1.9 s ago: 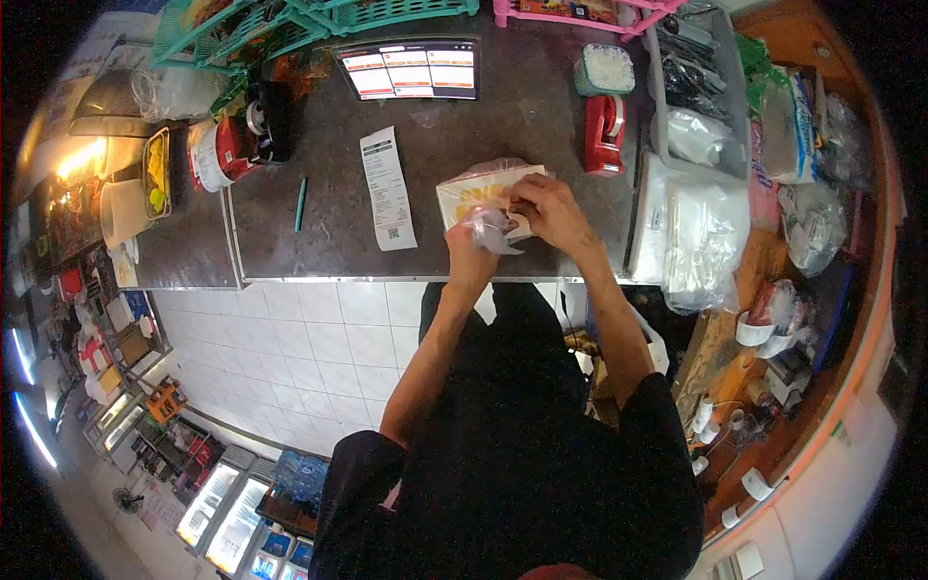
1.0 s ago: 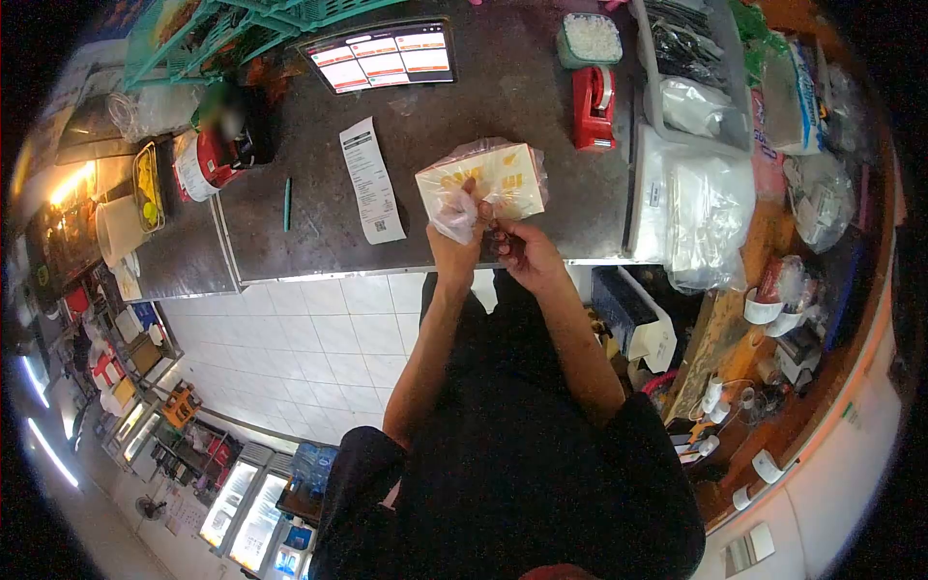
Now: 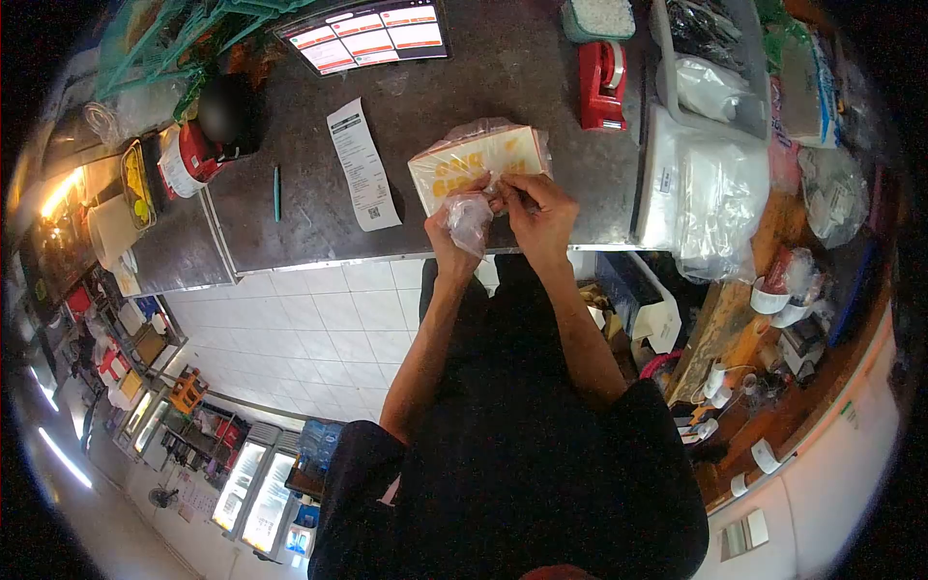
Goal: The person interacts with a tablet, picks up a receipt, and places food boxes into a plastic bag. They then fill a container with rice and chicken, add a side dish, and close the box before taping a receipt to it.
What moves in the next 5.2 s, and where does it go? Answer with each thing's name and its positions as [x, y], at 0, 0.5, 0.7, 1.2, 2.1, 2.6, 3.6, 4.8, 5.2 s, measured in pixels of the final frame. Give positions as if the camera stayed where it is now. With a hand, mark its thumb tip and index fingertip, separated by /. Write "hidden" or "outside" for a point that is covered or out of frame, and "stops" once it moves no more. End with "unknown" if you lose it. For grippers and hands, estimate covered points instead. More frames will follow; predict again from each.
printed receipt with QR code: [362, 165] [362, 165] [362, 165] [362, 165] [362, 165] [361, 166] [332, 259] [527, 186] [525, 181]
left hand: [493, 209]/[489, 195] [492, 209]/[489, 197] [494, 211]/[490, 200] [496, 220]/[493, 200] [340, 139]/[299, 146] [345, 140]/[321, 142] [362, 255]/[307, 195] [520, 230]/[515, 225] [594, 250]/[600, 247]
right hand: [510, 184]/[513, 176] [510, 190]/[512, 178] [507, 187]/[510, 176] [507, 162]/[505, 155] [624, 93]/[639, 102] [624, 138]/[616, 146] [343, 188]/[314, 153] [554, 104]/[561, 90] [608, 109]/[613, 107]

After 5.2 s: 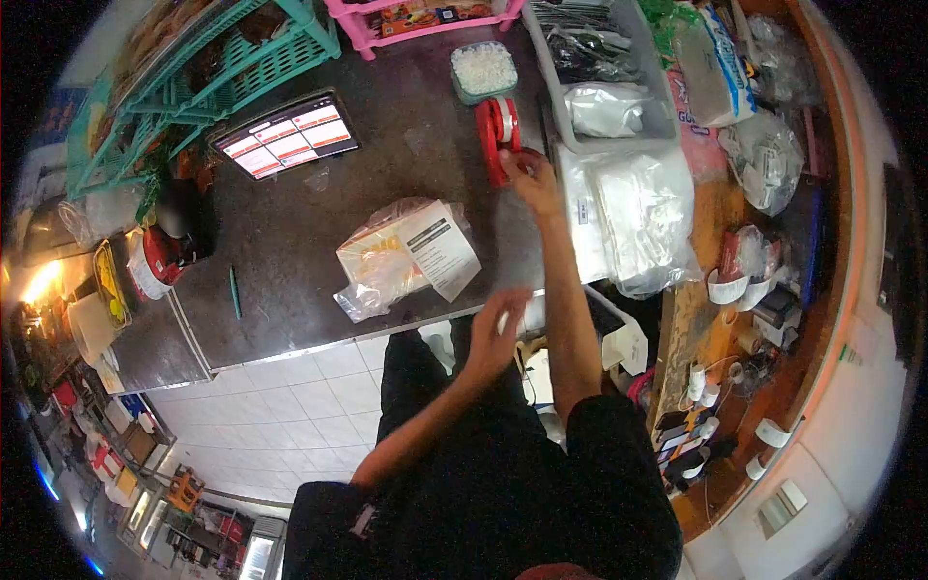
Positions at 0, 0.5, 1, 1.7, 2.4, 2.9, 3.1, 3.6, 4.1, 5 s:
food box in clear plastic bag: [394, 257] [394, 257] [389, 257] [397, 255] [712, 279] [725, 247] stops
printed receipt with QR code: [441, 251] [441, 251] [441, 251] [438, 263] [651, 265] [727, 269] [733, 285] stops
left hand: [512, 299]/[519, 295] [519, 199]/[513, 194] [422, 287]/[420, 280] [362, 291]/[343, 268] [676, 238]/[671, 241] [729, 249]/[726, 223] [704, 291]/[704, 273] [645, 326]/[654, 310] [592, 381]/[594, 362] [697, 479]/[716, 470]
right hand: [508, 162]/[514, 158] [532, 265]/[529, 268] [488, 248]/[490, 240] [376, 305]/[368, 281] [750, 349]/[758, 341] [699, 373]/[700, 366] [633, 439]/[631, 437] [690, 468]/[694, 469] [689, 477]/[689, 475] [692, 485]/[696, 478]

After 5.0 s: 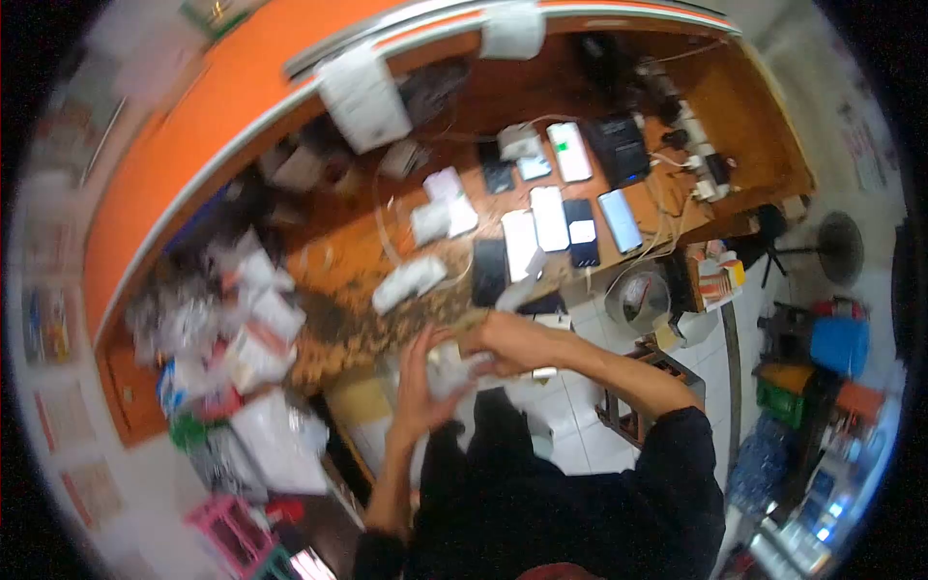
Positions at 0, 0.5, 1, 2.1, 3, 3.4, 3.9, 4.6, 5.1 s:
long printed order ticket: [471, 348] [406, 413] [364, 449] [345, 579] outside outside outside stops
small paper scrap: hidden hidden hidden [327, 564] hidden hidden hidden hidden outside
left hand: [460, 378]/[432, 336] [398, 413]/[388, 394] [338, 453]/[335, 452] outside outside outside outside outside outside
right hand: [491, 367]/[482, 350] [417, 408]/[422, 391] [347, 444]/[355, 440] [322, 552]/[315, 555] outside outside outside stops

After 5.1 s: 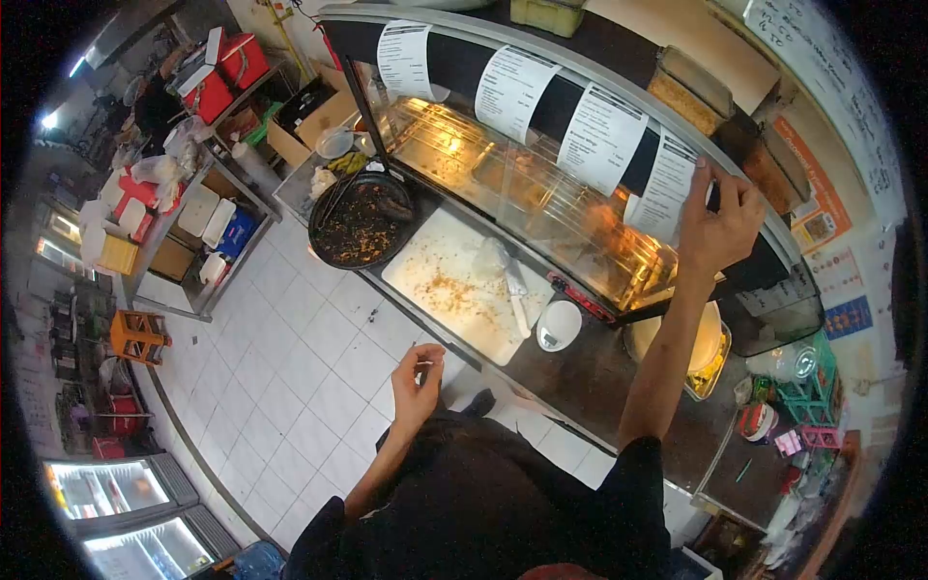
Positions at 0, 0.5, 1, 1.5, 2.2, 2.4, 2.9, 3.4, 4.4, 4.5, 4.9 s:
long printed order ticket: [666, 187] [678, 205] stops
white order ticket: [406, 61] [406, 61] [406, 61] [406, 61] [406, 61] [406, 61] [406, 61] [391, 68] [413, 69] [406, 64] [337, 50]
small paper scrap: [423, 365] [335, 350] [300, 310] hidden hidden hidden hidden [293, 308] hidden hidden hidden
left hand: [438, 360]/[439, 348] [347, 347]/[347, 335] [305, 313]/[306, 303] [354, 327]/[358, 319] [283, 258]/[306, 246] [272, 262]/[303, 248] [260, 341]/[317, 344] [282, 297]/[298, 298] [296, 265]/[311, 272] [300, 267]/[313, 273] [288, 254]/[299, 257]
right hand: [702, 164]/[716, 164] [487, 342]/[488, 335] [388, 351]/[404, 338] [462, 304]/[470, 294] [423, 339]/[426, 337] [420, 336]/[423, 332] [429, 286]/[431, 277] [381, 51]/[378, 37] [390, 36]/[389, 21] [385, 34]/[383, 19] [343, 36]/[345, 21]

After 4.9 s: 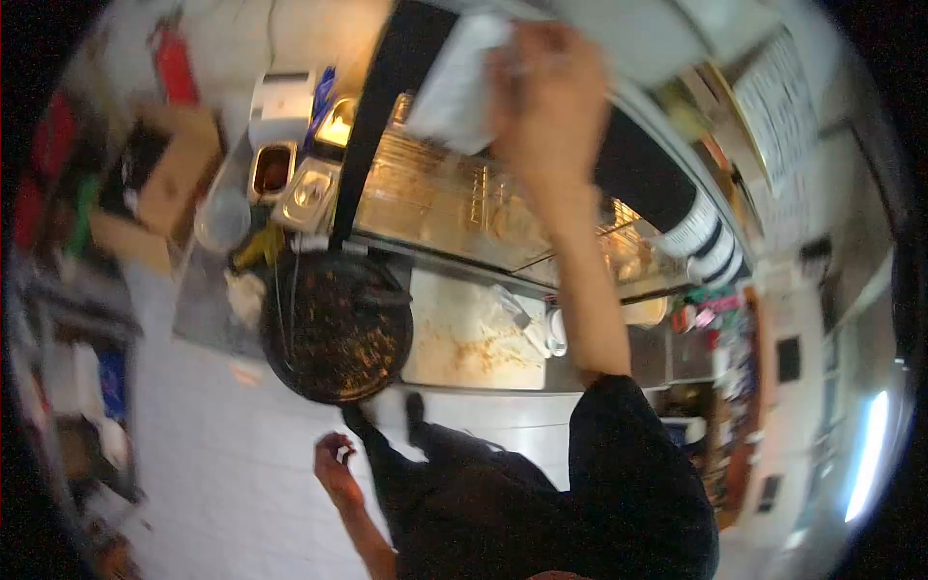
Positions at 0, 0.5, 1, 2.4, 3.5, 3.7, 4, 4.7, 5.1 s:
long printed order ticket: [726, 267] [726, 267] [726, 267] [726, 267] [711, 254] [700, 250] [676, 224] stops
white order ticket: [461, 84] [466, 54] stops
white order ticket: [690, 228] [690, 228] [656, 166] [549, 104] stops
white order ticket: [712, 252] [712, 252] [712, 252] [725, 257] [685, 215] stops
small paper scrap: hidden [399, 440] [457, 428] [636, 378] hidden hidden hidden hidden hidden
left hand: [324, 444]/[337, 436] [376, 430]/[383, 413] [447, 416]/[451, 404] [741, 275]/[754, 267] [715, 256]/[722, 211] [618, 324]/[606, 297] [553, 390]/[546, 373] [486, 429]/[477, 423] [458, 484]/[445, 483]
right hand: [498, 61]/[522, 32] [653, 230]/[695, 190] [684, 197]/[691, 177] [632, 380]/[632, 370] [750, 265]/[751, 254] [745, 259]/[747, 248] [729, 244]/[737, 230] [573, 386]/[571, 382] [500, 474]/[495, 460]

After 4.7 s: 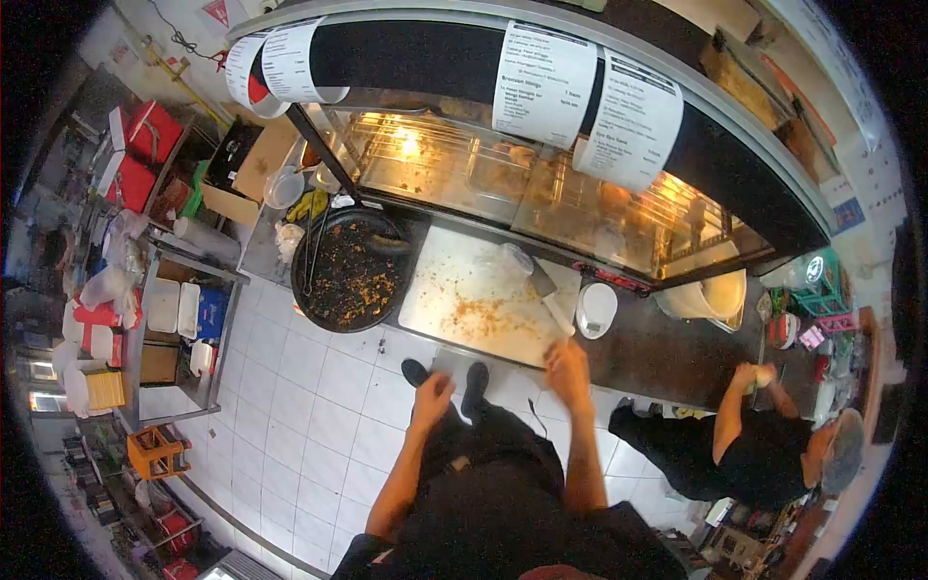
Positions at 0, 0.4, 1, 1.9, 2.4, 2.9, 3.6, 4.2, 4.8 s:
orange and yellow takeaway box: hidden hidden hidden [87, 386] [87, 386] [84, 387] [84, 382] [100, 403] [230, 493]
left hand: [453, 387]/[449, 379] [449, 448]/[442, 444] [452, 480]/[449, 460] [327, 469]/[332, 466] [180, 448]/[180, 452] [103, 413]/[100, 426] [91, 400]/[86, 397] [103, 438]/[85, 406] [181, 498]/[183, 470]
right hand: [551, 363]/[551, 359] [489, 452]/[495, 438] [465, 461]/[480, 436] [422, 403]/[422, 391] [159, 399]/[164, 401] [81, 405]/[86, 402] [76, 406]/[77, 402] [86, 416]/[91, 412] [212, 493]/[219, 490]

